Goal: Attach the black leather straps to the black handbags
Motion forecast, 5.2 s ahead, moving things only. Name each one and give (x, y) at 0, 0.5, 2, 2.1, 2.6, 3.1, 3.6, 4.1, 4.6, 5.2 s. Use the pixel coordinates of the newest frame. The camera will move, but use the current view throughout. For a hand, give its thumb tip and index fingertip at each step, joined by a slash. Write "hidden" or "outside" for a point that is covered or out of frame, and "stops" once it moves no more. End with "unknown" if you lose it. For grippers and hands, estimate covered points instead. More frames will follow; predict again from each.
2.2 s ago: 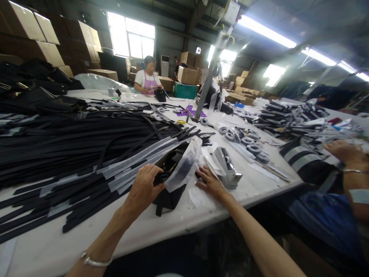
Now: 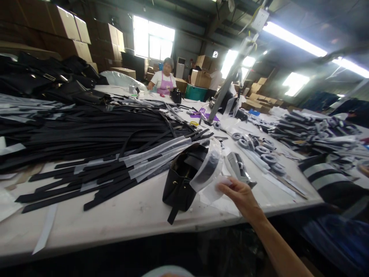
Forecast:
black leather handbag with wrapped handle: (184, 179) (184, 179) (182, 177) (181, 178) (177, 178) (179, 178) (179, 178) (183, 176) (186, 167) (183, 168)
white translucent wrapping paper strip: (214, 190) (190, 246) (147, 244) (142, 248) (131, 261) (136, 260) (136, 259) (163, 228) (173, 210) (176, 195)
right hand: (218, 184)/(218, 188) (192, 243)/(192, 246) (170, 216)/(173, 222) (170, 217)/(173, 226) (169, 213)/(170, 217) (170, 215)/(170, 221) (167, 216)/(169, 225) (179, 211)/(173, 211) (186, 190)/(183, 200) (182, 186)/(187, 202)

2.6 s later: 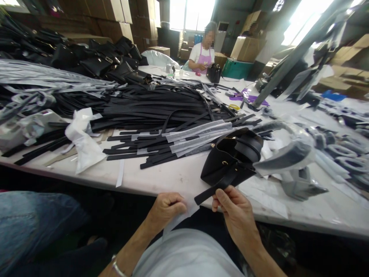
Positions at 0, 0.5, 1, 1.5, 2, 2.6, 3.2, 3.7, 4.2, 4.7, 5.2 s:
black leather handbag with wrapped handle: (229, 160) (230, 160) (230, 160) (234, 159) (239, 151) (236, 151) (234, 152) (235, 154) (237, 152) (241, 151) (241, 156)
white translucent wrapping paper strip: (182, 215) (186, 216) (186, 216) (209, 201) (221, 189) (225, 177) (231, 175) (222, 189) (224, 187) (232, 176) (230, 174)
left hand: (184, 207)/(185, 214) (190, 209)/(190, 216) (192, 207)/(190, 214) (214, 190)/(214, 195) (226, 169)/(224, 173) (222, 175)/(226, 182) (233, 187)/(240, 181) (210, 216)/(217, 227) (235, 178)/(231, 187) stops
right hand: (217, 190)/(216, 194) (217, 191)/(215, 197) (214, 192)/(214, 200) (227, 191)/(217, 189) (237, 174)/(229, 182) (232, 169)/(235, 186) (237, 169)/(234, 183) (235, 167)/(230, 183) (237, 170)/(236, 190) (240, 171)/(235, 186) (328, 175)/(327, 183)

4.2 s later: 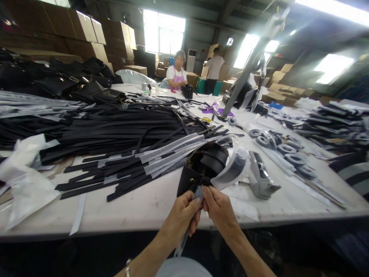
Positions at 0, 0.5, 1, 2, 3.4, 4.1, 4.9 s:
white translucent wrapping paper strip: (194, 208) (200, 194) (200, 192) (197, 195) (195, 207) (194, 203) (192, 210)
small piece of clear tape: hidden hidden hidden (237, 196) (199, 199) (201, 200) (197, 199)
left hand: (202, 196)/(201, 206) (202, 193)/(200, 205) (204, 195)/(200, 203) (199, 194)/(199, 204) (198, 200)/(203, 217) (194, 203)/(198, 207) (192, 200)/(196, 210)
right hand: (203, 188)/(206, 208) (206, 189)/(204, 204) (277, 175)/(278, 182) (243, 197)/(247, 205) (195, 200)/(200, 209) (215, 196)/(207, 205) (200, 199)/(201, 210)

